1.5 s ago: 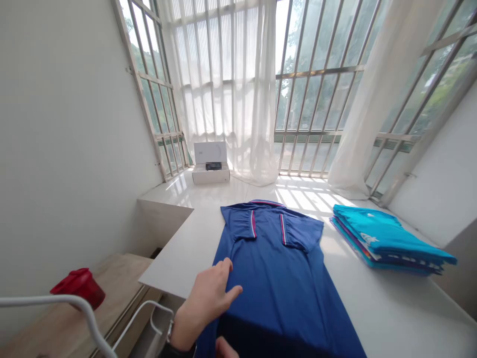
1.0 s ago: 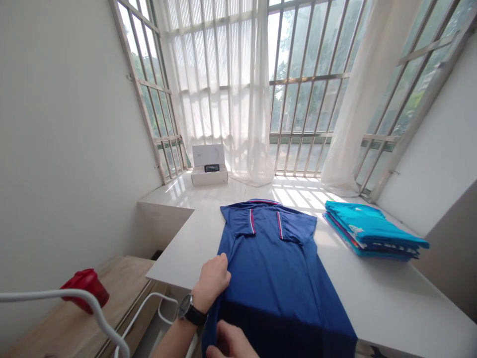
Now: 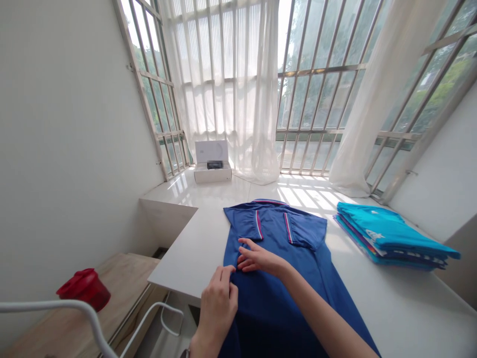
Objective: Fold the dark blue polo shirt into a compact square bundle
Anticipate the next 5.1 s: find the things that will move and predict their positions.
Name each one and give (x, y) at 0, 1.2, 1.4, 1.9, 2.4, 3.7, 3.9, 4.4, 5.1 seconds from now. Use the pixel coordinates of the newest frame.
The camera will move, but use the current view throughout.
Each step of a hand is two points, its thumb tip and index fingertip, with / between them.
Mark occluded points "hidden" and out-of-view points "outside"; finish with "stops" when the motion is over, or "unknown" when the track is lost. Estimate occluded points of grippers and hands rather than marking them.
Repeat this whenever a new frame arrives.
dark blue polo shirt: (280, 280) (277, 275) (276, 273) (269, 260) (275, 276) (281, 292) (279, 288) (279, 283) (278, 285)
left hand: (227, 284)/(237, 272) (236, 324)/(247, 320) (240, 292)/(243, 275) (240, 287)/(238, 257) (222, 336)/(216, 319) unknown
right hand: (238, 246)/(238, 243) (248, 233)/(248, 234) (246, 223)/(246, 218) (242, 216)/(247, 208) (251, 218)/(252, 210) outside outside outside outside

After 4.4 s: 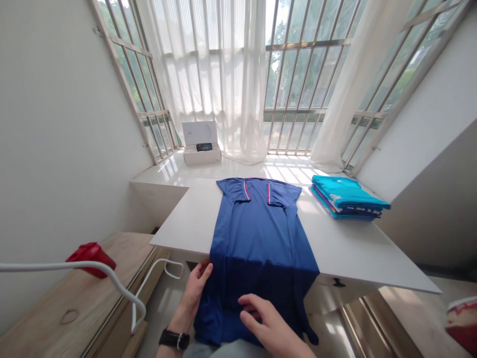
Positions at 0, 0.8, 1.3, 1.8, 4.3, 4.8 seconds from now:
dark blue polo shirt: (259, 237) (258, 237) (259, 237) (257, 237) hidden (260, 222)
left hand: (212, 263)/(213, 260) (216, 275)/(222, 272) (221, 294)/(216, 275) (313, 320)/(305, 307) unknown
right hand: (244, 310)/(240, 302) (312, 285)/(305, 281) (294, 310)/(297, 321) (306, 329)/(303, 317) unknown

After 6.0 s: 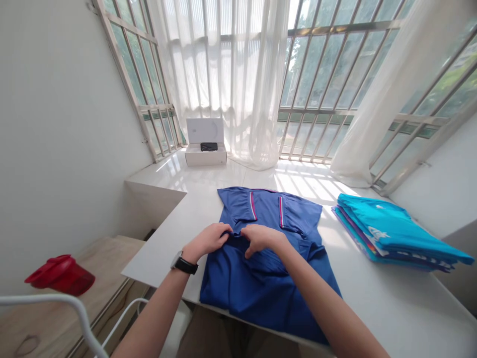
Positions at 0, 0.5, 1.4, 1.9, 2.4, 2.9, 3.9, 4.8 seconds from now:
dark blue polo shirt: (268, 259) (269, 253) (278, 256) (281, 256) (281, 257) (276, 259) (287, 273) (277, 265)
left hand: (228, 235)/(235, 234) (218, 238)/(217, 238) (222, 220)/(230, 225) (236, 221)/(243, 229) (227, 220)/(227, 223) (227, 221)/(224, 231) unknown
right hand: (247, 261)/(243, 243) (239, 238)/(236, 230) (239, 229)/(241, 224) (247, 232)/(247, 223) (250, 239)/(242, 228) (233, 247)/(249, 242) (241, 236)/(224, 233) (235, 240)/(239, 245)

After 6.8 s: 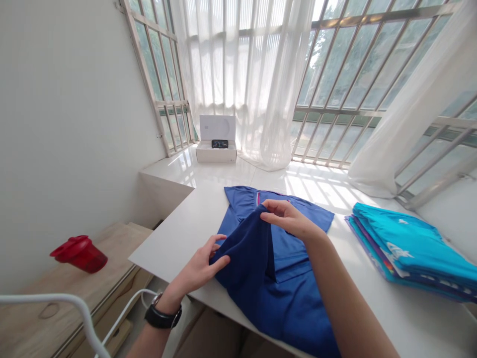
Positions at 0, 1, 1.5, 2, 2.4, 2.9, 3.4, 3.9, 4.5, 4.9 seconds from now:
dark blue polo shirt: (273, 263) (257, 247) (262, 252) (275, 260) (269, 257) (269, 254) (270, 254) (271, 256) (275, 266) (266, 296)
left hand: (228, 258)/(227, 243) (209, 275)/(214, 270) (221, 239)/(228, 235) (237, 224)/(244, 219) (246, 230)/(247, 225) (244, 229)/(241, 227) (237, 217)/(231, 221) (233, 221)/(229, 218) (214, 240)/(213, 239) (140, 326)/(129, 356)
right hand: (259, 214)/(259, 218) (231, 214)/(235, 218) (261, 217)/(258, 212) (325, 262)/(311, 250) (317, 259)/(311, 255) (322, 264)/(323, 267) (325, 252)/(331, 261) (324, 255)/(332, 263) (415, 355)/(417, 339) unknown

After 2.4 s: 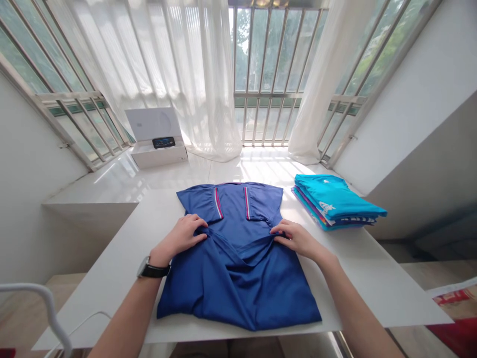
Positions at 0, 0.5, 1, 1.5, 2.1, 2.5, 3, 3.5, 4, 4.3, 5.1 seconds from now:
dark blue polo shirt: (236, 253) (234, 251) (235, 250) (237, 251) (229, 278) (219, 326) (234, 245) stops
left hand: (207, 235)/(209, 228) (204, 235)/(201, 233) (193, 225)/(189, 231) (190, 230)/(186, 228) (145, 283)/(151, 276) outside (196, 222)/(195, 218) (206, 214)/(193, 218) (189, 226)/(192, 219) (192, 220)/(193, 219) (178, 242)/(181, 238)
right hand: (276, 238)/(270, 236) (279, 241)/(281, 243) (281, 228)/(287, 233) (280, 231)/(288, 234) (347, 306)/(347, 286) unknown

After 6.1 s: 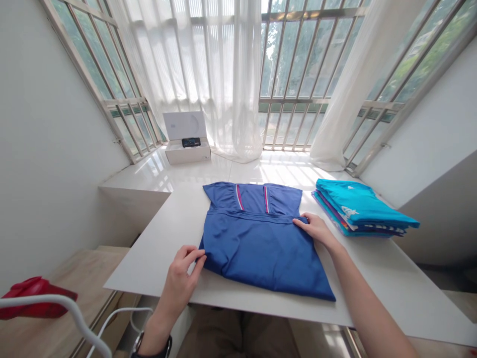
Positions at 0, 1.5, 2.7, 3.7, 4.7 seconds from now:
left hand: (204, 256)/(206, 256) (206, 271)/(207, 261) (197, 255)/(195, 250) (221, 206)/(220, 211) (232, 232)/(228, 214)
right hand: (293, 219)/(298, 223) (293, 219)/(297, 222) (294, 219)/(296, 222) (296, 217)/(296, 221) (274, 239)/(279, 223)

